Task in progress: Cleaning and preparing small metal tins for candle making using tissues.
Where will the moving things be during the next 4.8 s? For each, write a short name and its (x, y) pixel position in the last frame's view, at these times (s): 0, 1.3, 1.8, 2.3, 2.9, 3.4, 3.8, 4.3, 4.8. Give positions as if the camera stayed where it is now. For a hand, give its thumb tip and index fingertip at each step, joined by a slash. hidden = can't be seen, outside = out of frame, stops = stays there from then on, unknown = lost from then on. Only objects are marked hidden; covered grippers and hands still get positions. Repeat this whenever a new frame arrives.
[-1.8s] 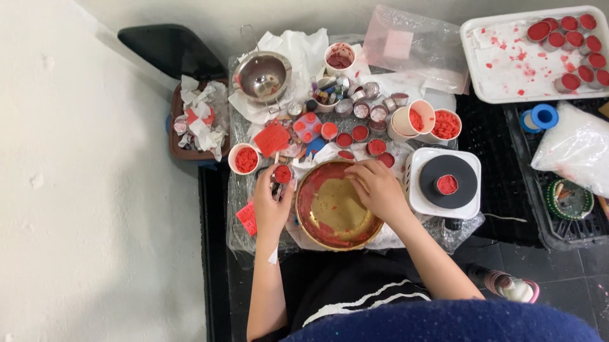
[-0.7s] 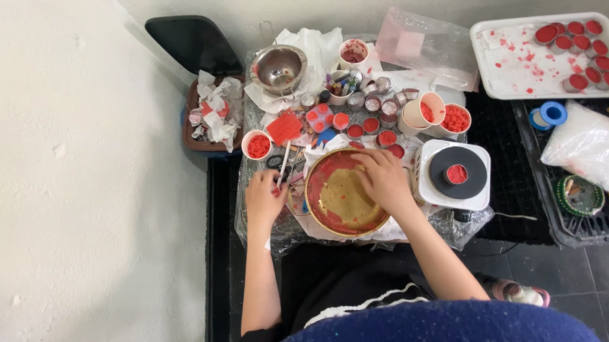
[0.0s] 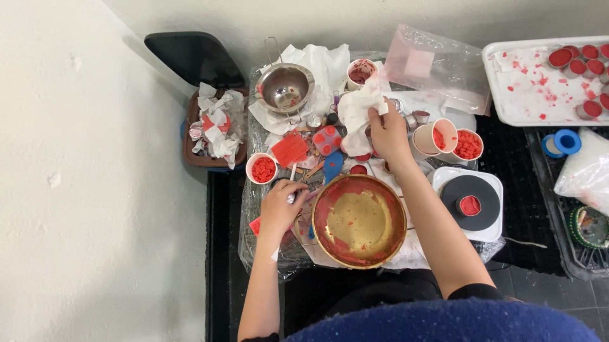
small metal tin with red wax: (291, 198) hidden hidden (323, 192) (343, 196) (349, 186) (353, 187) stops
crumpled white tissue: (360, 114) (308, 154) (316, 168) (312, 172) stops
left hand: (308, 192)/(305, 188) (307, 167)/(303, 159) (318, 182)/(305, 162) (339, 182)/(336, 181) (338, 189)/(349, 180) (359, 194)/(349, 172) (344, 185)/(358, 179) stops
right hand: (369, 111)/(370, 99) (318, 155)/(319, 137) (350, 155)/(351, 132) (377, 167)/(380, 165) (394, 169)/(401, 167) (377, 193)/(376, 183) (378, 193)/(380, 184) (375, 200)/(371, 188) (370, 205)/(367, 197)

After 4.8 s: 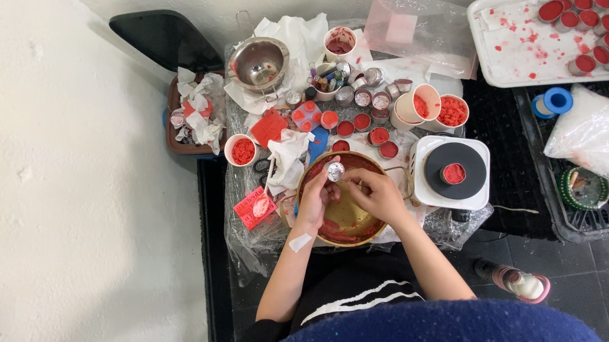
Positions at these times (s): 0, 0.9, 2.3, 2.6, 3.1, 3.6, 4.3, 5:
small metal tin with red wax: (335, 171) (337, 173) (332, 182) (332, 181) (336, 183) (342, 190) (334, 184) (334, 189)
left hand: (324, 171)/(338, 159) (326, 174)/(338, 160) (320, 171)/(336, 176) (319, 171)/(335, 174) (328, 175)/(338, 175) (356, 194)/(348, 182) (345, 190)/(335, 173) (348, 192)/(340, 182)

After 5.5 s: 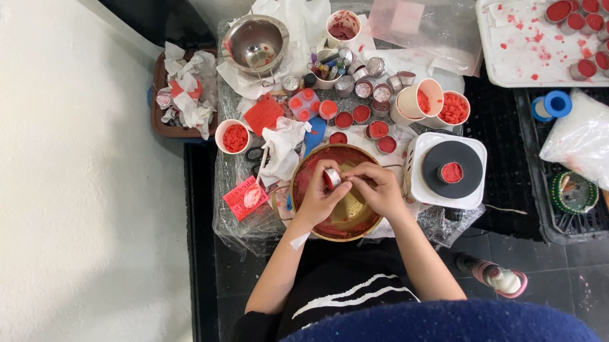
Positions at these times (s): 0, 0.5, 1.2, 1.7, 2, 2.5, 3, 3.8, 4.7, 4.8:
small metal tin with red wax: (331, 178) (326, 174) (325, 168) (326, 165) (329, 166) (333, 166) (337, 165) (337, 169) (326, 166) (325, 165)
left hand: (348, 184)/(339, 172) (342, 182)/(331, 161) (331, 178)/(325, 156) (322, 168)/(332, 156) (327, 171)/(333, 157) (334, 176)/(337, 160) (337, 177)/(339, 159) (337, 178)/(340, 160) (325, 170)/(329, 157) (325, 170)/(329, 158)
right hand: (352, 181)/(348, 176) (352, 178)/(341, 170) (342, 173)/(343, 166) (344, 171)/(345, 160) (350, 168)/(346, 160) (349, 171)/(350, 165) (351, 172)/(347, 164) (348, 173)/(347, 166) (357, 170)/(346, 157) (355, 172)/(345, 160)

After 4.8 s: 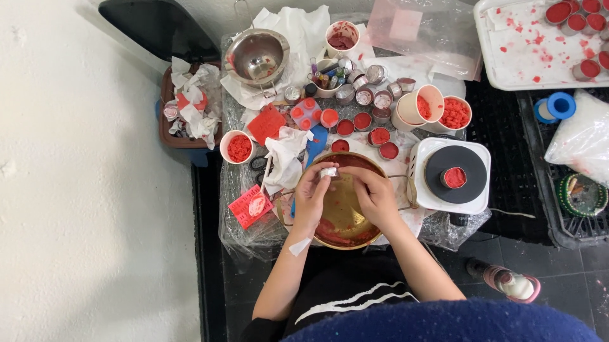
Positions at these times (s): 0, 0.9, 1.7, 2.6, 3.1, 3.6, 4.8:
left hand: (328, 176)/(332, 164) (339, 186)/(340, 165) (339, 186)/(340, 167) (338, 190)/(338, 179) (336, 190)/(337, 179) (339, 191)/(335, 177) (337, 189)/(336, 172)
right hand: (358, 178)/(347, 166) (353, 180)/(351, 174) (357, 180)/(354, 176) (352, 183)/(350, 178) (351, 185)/(349, 182) (353, 183)/(351, 172) (350, 188)/(348, 183)

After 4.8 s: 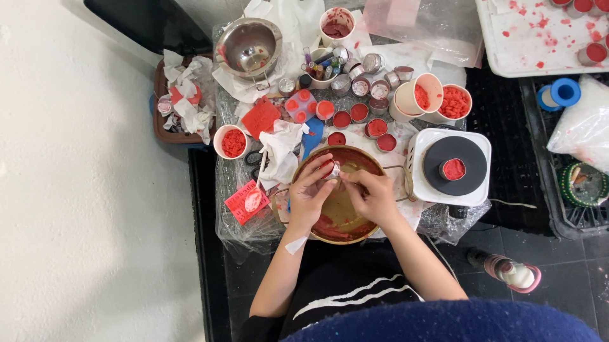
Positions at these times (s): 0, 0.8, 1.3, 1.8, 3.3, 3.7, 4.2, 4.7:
right hand: (347, 182)/(345, 176) (348, 178)/(347, 174) (345, 181)/(346, 179) (348, 181)/(346, 175) (342, 178)/(341, 172) (348, 170)/(343, 164) (345, 177)/(344, 172) (347, 178)/(345, 173)

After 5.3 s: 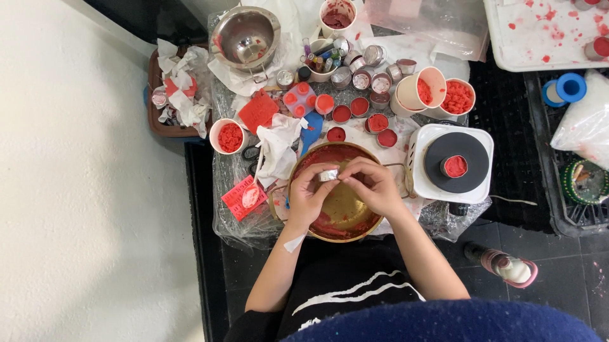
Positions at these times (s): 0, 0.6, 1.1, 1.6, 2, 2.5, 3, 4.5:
right hand: (346, 181)/(342, 177) (348, 181)/(345, 178) (348, 178)/(347, 175) (347, 190)/(343, 186) (348, 179)/(347, 175) (347, 179)/(345, 174) (345, 185)/(343, 180) (345, 171)/(344, 164)

